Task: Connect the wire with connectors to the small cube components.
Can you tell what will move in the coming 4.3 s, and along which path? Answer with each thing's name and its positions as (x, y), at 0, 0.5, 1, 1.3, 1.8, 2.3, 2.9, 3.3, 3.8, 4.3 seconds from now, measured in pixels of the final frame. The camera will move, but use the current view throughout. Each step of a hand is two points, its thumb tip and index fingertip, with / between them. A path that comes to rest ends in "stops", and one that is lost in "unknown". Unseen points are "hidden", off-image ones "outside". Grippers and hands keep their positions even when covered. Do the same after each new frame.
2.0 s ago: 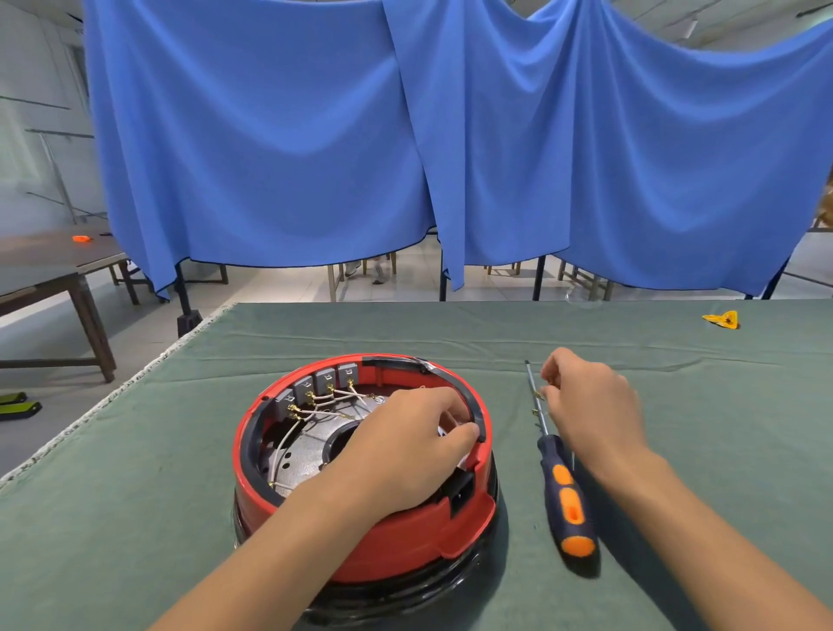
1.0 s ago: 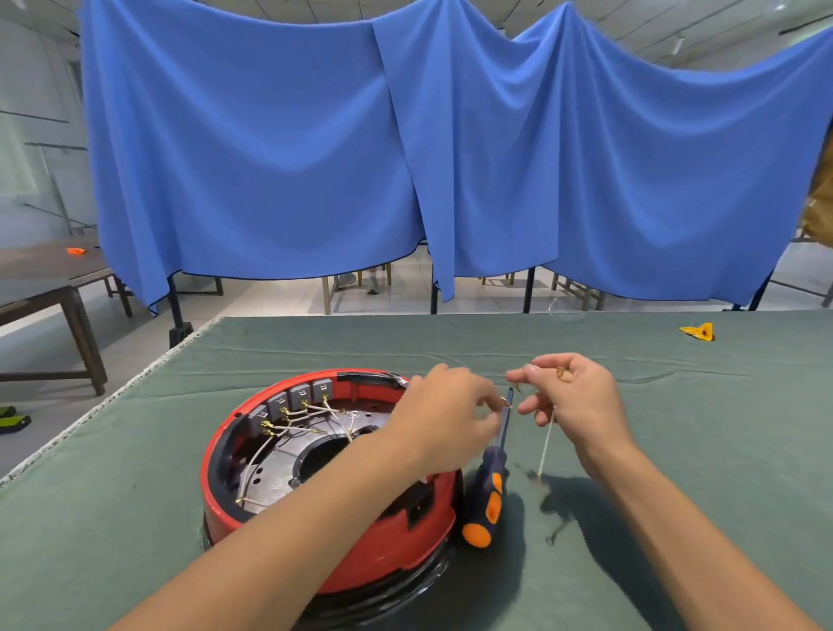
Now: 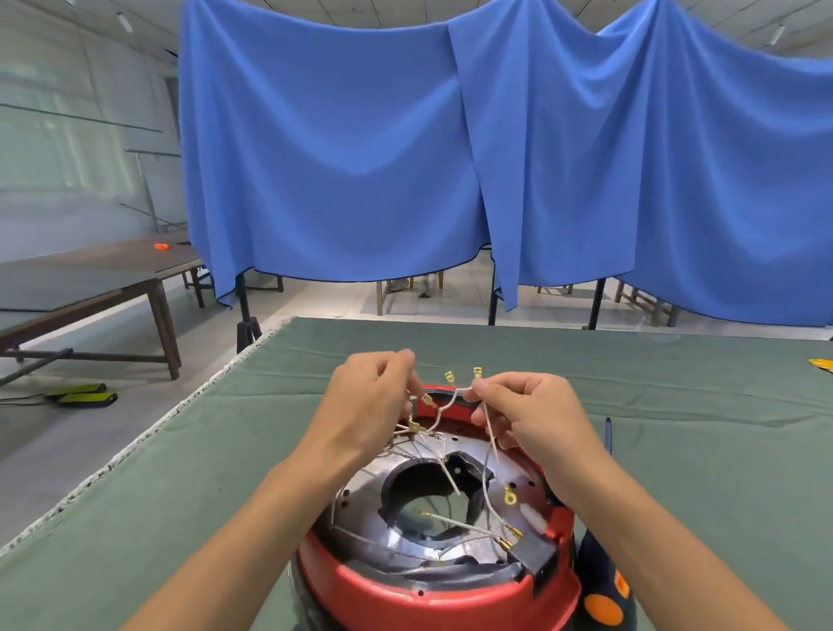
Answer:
white wire with brass connectors: (482, 410) (452, 426) (438, 443) (429, 450) (431, 451) (430, 447) (430, 446) (411, 437) (399, 445) (401, 446)
left hand: (412, 348)/(422, 397) (370, 399)/(380, 391) (381, 397)/(398, 399) (390, 398)/(409, 392) (394, 398)/(416, 396) (395, 396)/(416, 395) (395, 397)/(411, 394) (392, 401)/(401, 406) (395, 392)/(395, 417) (395, 391)/(396, 411)
right hand: (472, 379)/(462, 398) (438, 400)/(429, 425) (429, 439)/(427, 454) (424, 442)/(425, 452) (423, 432)/(420, 437) (423, 431)/(420, 445) (418, 417)/(426, 445) (395, 406)/(405, 418) (401, 411)/(406, 425) (403, 409)/(401, 422)

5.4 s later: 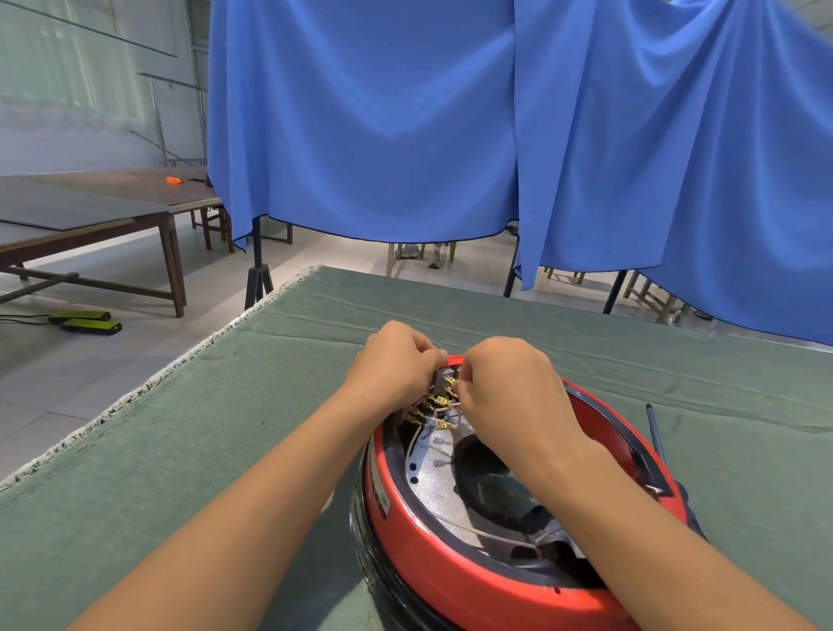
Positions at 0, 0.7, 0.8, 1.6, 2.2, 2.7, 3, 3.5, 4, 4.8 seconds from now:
left hand: (448, 346)/(444, 370) (445, 345)/(433, 377) (446, 346)/(435, 377) (446, 345)/(437, 374) (447, 345)/(433, 380) (444, 347)/(423, 384) (442, 346)/(432, 379) (436, 346)/(416, 384) stops
right hand: (460, 363)/(458, 370) (461, 372)/(458, 381) (464, 373)/(460, 379) (461, 371)/(464, 373) (457, 366)/(459, 373) (454, 361)/(456, 366) (450, 358)/(457, 371) (438, 369)/(439, 380) (436, 371)/(435, 385) (433, 365)/(439, 373)

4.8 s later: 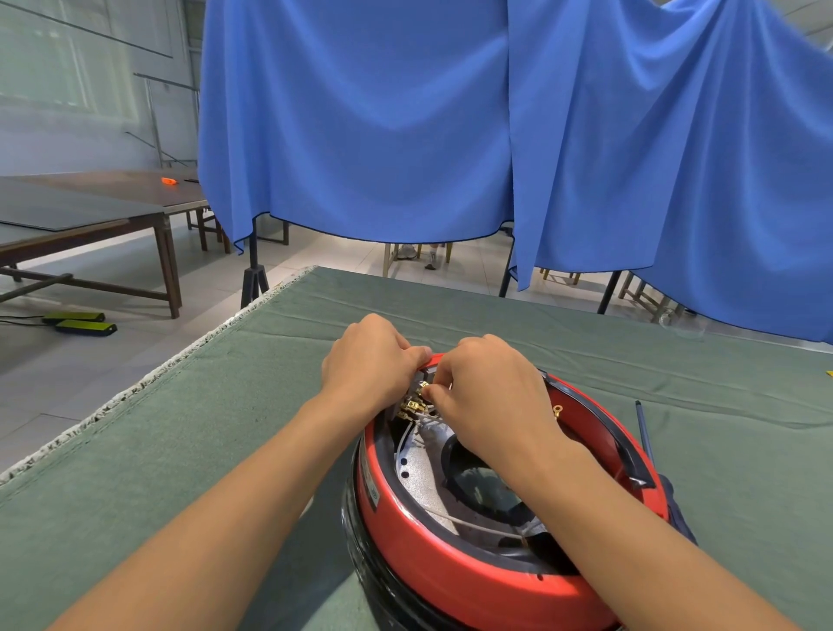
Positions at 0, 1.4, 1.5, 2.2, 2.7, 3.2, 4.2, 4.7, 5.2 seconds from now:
left hand: (431, 342)/(410, 378) (431, 343)/(408, 383) (430, 344)/(405, 384) (411, 345)/(391, 376) (402, 360)/(402, 379) (406, 372)/(410, 380) stops
right hand: (425, 363)/(431, 370) (425, 359)/(429, 380) (423, 365)/(424, 381) (426, 367)/(427, 382) (427, 366)/(427, 378) (394, 390)/(405, 397) (413, 390)/(424, 405) (409, 387)/(419, 403) (407, 378)/(414, 397)

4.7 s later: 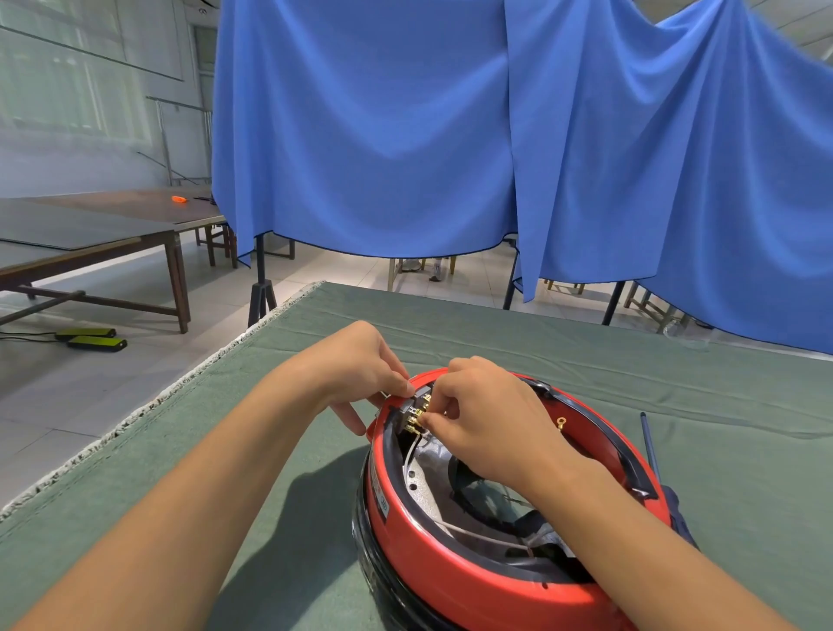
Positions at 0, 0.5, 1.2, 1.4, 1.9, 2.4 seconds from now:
right hand: (416, 401)/(426, 416) (414, 392)/(421, 411) (417, 387)/(420, 405) (414, 387)/(424, 403) (423, 390)/(435, 400) (432, 385)/(431, 395)

